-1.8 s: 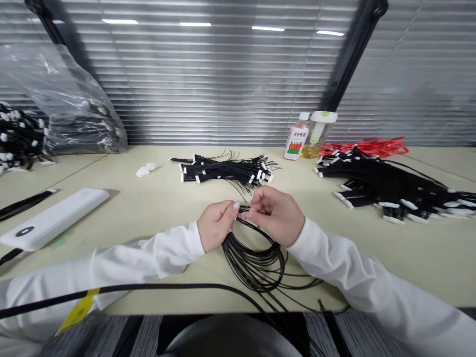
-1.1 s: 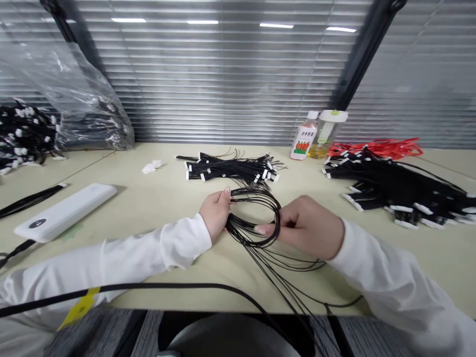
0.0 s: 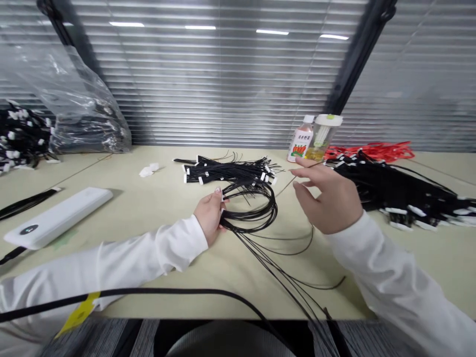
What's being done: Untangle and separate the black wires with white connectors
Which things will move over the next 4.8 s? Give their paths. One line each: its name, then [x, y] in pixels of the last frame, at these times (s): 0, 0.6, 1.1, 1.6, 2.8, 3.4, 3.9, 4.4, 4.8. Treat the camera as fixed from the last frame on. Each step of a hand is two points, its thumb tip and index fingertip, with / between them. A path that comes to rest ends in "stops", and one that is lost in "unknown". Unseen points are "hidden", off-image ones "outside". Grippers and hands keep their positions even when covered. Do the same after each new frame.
black wire harness with white connectors: [248, 215] [258, 244] [261, 250] [261, 251] [260, 258] [253, 239] [255, 245] [255, 234] [257, 240]
left hand: [220, 187]/[227, 200] [237, 195]/[238, 214] [241, 197]/[243, 216] [243, 198]/[243, 219] [247, 201]/[243, 222] [234, 192]/[234, 212] [241, 195]/[238, 216] [233, 192]/[233, 212] [234, 194]/[234, 214]
right hand: [296, 185]/[288, 175] [270, 203]/[266, 200] [257, 215]/[262, 221] [260, 214]/[263, 220] [254, 224]/[259, 217] [247, 241]/[260, 253] [251, 243]/[251, 250] [290, 196]/[284, 199] [291, 186]/[286, 159]

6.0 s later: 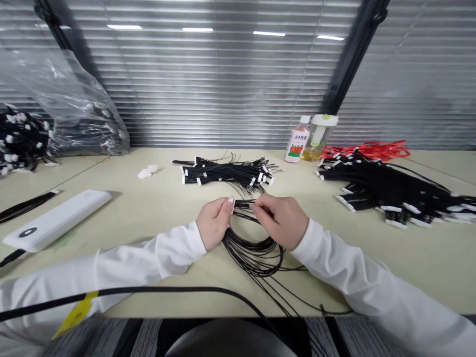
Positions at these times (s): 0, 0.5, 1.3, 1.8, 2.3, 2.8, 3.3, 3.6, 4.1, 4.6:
black wire harness with white connectors: [253, 246] [252, 247] [253, 251] [247, 235] [245, 226] [244, 221] [248, 238] [251, 239] [251, 246] [251, 248]
left hand: [234, 199]/[233, 218] [235, 198]/[233, 219] [237, 201]/[235, 222] [227, 191]/[228, 212] [219, 188]/[225, 204] [217, 186]/[223, 203] [228, 193]/[229, 213] [228, 194]/[229, 215] [232, 198]/[232, 220] [235, 198]/[234, 219]
right hand: [254, 208]/[258, 215] [253, 209]/[257, 216] [252, 212]/[253, 216] [257, 223]/[269, 202] [241, 238]/[260, 244] [280, 202]/[280, 203] [268, 201]/[260, 192] [265, 197]/[267, 209] [255, 215]/[256, 220] [257, 217]/[259, 223]

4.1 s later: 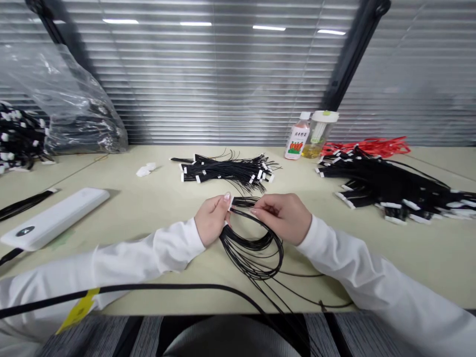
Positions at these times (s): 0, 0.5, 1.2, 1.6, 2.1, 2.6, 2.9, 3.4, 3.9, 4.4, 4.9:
black wire harness with white connectors: [251, 243] [251, 245] [253, 250] [252, 248] [242, 225] [247, 233] [247, 231] [246, 225] [247, 233] [250, 238] [251, 238]
left hand: [231, 194]/[231, 218] [235, 195]/[233, 216] [241, 201]/[235, 224] [239, 197]/[235, 220] [224, 189]/[225, 206] [230, 188]/[228, 208] [228, 188]/[228, 209] [225, 188]/[227, 206] [225, 190]/[226, 211] [230, 192]/[230, 214] [232, 194]/[232, 216]
right hand: [254, 212]/[256, 217] [257, 214]/[259, 221] [249, 215]/[253, 219] [253, 214]/[254, 216] [241, 233]/[256, 246] [240, 234]/[245, 243] [242, 231]/[245, 239] [261, 217]/[262, 223] [282, 175]/[277, 172] [255, 205]/[262, 217] [253, 205]/[258, 217]

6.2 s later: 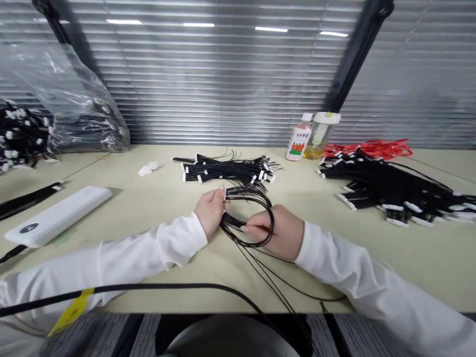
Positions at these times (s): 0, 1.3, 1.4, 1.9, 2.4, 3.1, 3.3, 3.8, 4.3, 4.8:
black wire harness with white connectors: [245, 222] [251, 230] [251, 230] [250, 229] [245, 215] [251, 237] stops
left hand: [226, 186]/[229, 203] [229, 187]/[231, 208] [229, 188]/[231, 207] [229, 187]/[232, 206] [218, 183]/[224, 199] [232, 192]/[232, 212] [234, 193]/[233, 214] stops
right hand: [246, 230]/[260, 242] [234, 233]/[247, 245] [234, 233]/[249, 244] [235, 233]/[244, 244] [291, 183]/[283, 171] [254, 206]/[260, 214] [252, 206]/[259, 214] [256, 210]/[258, 214] [253, 213]/[254, 217] [253, 218]/[254, 209]

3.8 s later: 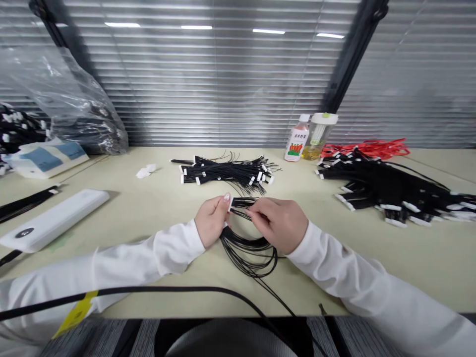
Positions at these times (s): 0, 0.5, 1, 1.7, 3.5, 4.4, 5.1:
black wire harness with white connectors: [248, 243] [248, 245] [248, 241] [243, 233] [244, 234] [250, 248] [251, 249]
right hand: [253, 212]/[255, 217] [250, 215]/[251, 219] [250, 220]/[252, 211] [233, 240]/[244, 249] [303, 170]/[293, 155] [251, 215]/[259, 228] [251, 217]/[255, 227]

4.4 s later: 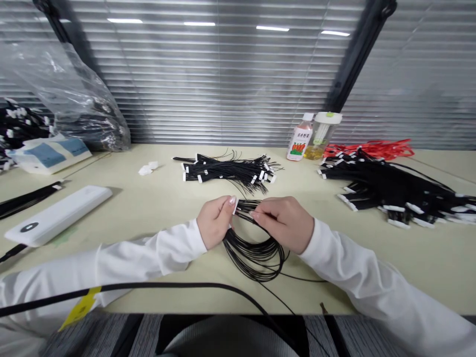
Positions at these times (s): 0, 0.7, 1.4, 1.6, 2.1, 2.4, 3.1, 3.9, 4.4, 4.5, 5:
black wire harness with white connectors: [253, 246] [253, 247] [250, 248] [247, 229] [237, 205] [238, 205] [243, 212] [248, 232] [253, 242] [252, 243] [255, 246]
left hand: [235, 200]/[232, 220] [235, 200]/[234, 222] [236, 195]/[235, 216] [225, 186]/[228, 205] [212, 180]/[218, 194] [213, 179]/[220, 193] unknown
right hand: [254, 213]/[262, 227] [253, 215]/[258, 226] [254, 216]/[254, 217] [261, 206]/[262, 202] [261, 221]/[261, 230] [239, 233]/[232, 243] [263, 221]/[262, 228] [284, 190]/[279, 171] [275, 195]/[277, 208] [273, 198]/[274, 210] [269, 213]/[274, 226]

